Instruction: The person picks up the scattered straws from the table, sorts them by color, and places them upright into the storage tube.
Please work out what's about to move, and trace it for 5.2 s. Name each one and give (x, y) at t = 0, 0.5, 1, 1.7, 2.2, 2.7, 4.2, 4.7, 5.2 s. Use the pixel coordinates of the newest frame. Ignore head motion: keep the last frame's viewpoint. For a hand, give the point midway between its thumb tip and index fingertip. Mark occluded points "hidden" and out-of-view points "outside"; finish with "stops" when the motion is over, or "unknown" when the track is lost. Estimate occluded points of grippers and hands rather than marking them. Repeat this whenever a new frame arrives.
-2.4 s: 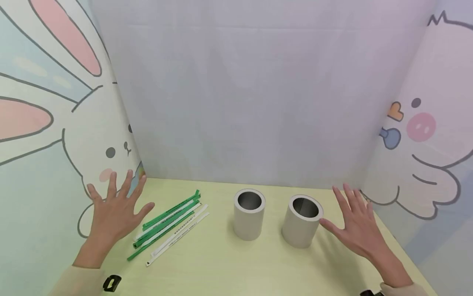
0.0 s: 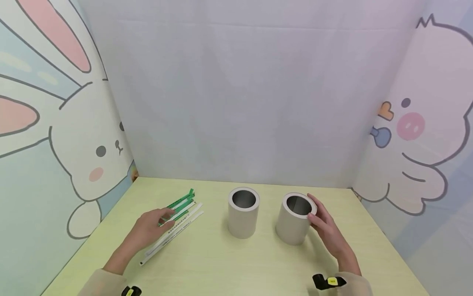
white paper-wrapped straw: (172, 238) (172, 238) (175, 235) (176, 235) (175, 235) (175, 231) (259, 172) (274, 168) (284, 170)
left hand: (172, 222) (172, 235) (175, 239) (175, 238) (176, 237) (179, 228) (258, 169) (273, 165) (283, 166)

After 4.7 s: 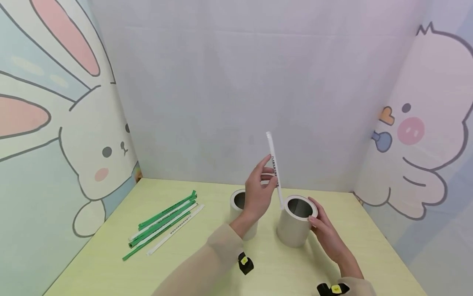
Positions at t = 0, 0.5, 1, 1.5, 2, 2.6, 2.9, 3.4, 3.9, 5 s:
white paper-wrapped straw: (276, 170) (285, 172) (293, 180) (294, 198) stops
white paper-wrapped straw: (177, 230) (177, 230) (177, 230) (177, 230) (177, 230) (177, 230) (177, 230) (184, 224) (184, 225) (200, 196)
left hand: (274, 167) (284, 168) (293, 177) (293, 184) (256, 173) (190, 212) (183, 223) (180, 227) (180, 226) (197, 196)

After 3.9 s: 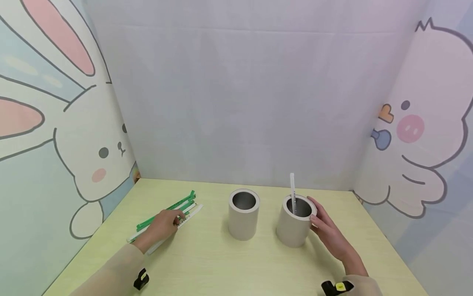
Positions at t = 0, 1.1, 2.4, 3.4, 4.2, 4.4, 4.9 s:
white paper-wrapped straw: (178, 228) (196, 197) (262, 171) (294, 193) stops
left hand: (178, 227) (194, 196) (263, 168) (293, 183) (242, 171) (217, 172) (181, 211)

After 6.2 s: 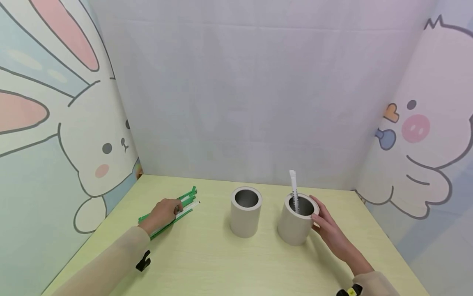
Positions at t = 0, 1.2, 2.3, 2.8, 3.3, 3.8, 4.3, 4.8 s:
white paper-wrapped straw: (174, 218) (198, 204) (257, 186) (277, 170) (293, 176) (291, 184) (296, 195) (296, 195)
left hand: (176, 215) (200, 194) (258, 176) (277, 164) (294, 166) (292, 176) (274, 172) (212, 175)

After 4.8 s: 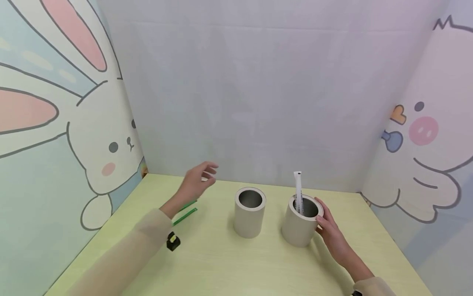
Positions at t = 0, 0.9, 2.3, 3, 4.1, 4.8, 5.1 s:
white paper-wrapped straw: (165, 212) (167, 209) (172, 206) (184, 191) (262, 181) (291, 168) (299, 175)
left hand: (216, 175) (168, 208) (170, 207) (186, 182) (262, 174) (292, 160) (300, 167)

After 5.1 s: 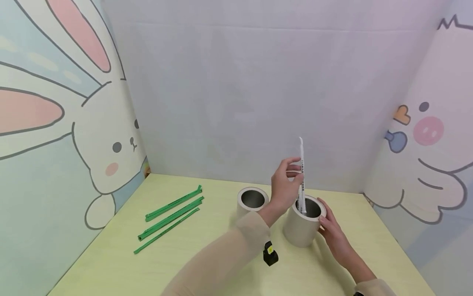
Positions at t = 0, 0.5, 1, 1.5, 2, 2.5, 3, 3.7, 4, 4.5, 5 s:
white paper-wrapped straw: (302, 175) (298, 184) (297, 199) stops
left hand: (303, 167) (298, 178) (295, 183) (281, 176) (240, 169) (206, 168) (189, 176) (186, 191) (187, 197) (188, 207) (186, 216)
right hand: (323, 209) (323, 209) (323, 209) (321, 209) (320, 201) (303, 194) (277, 195) (272, 199) (272, 200) (269, 201) (267, 201)

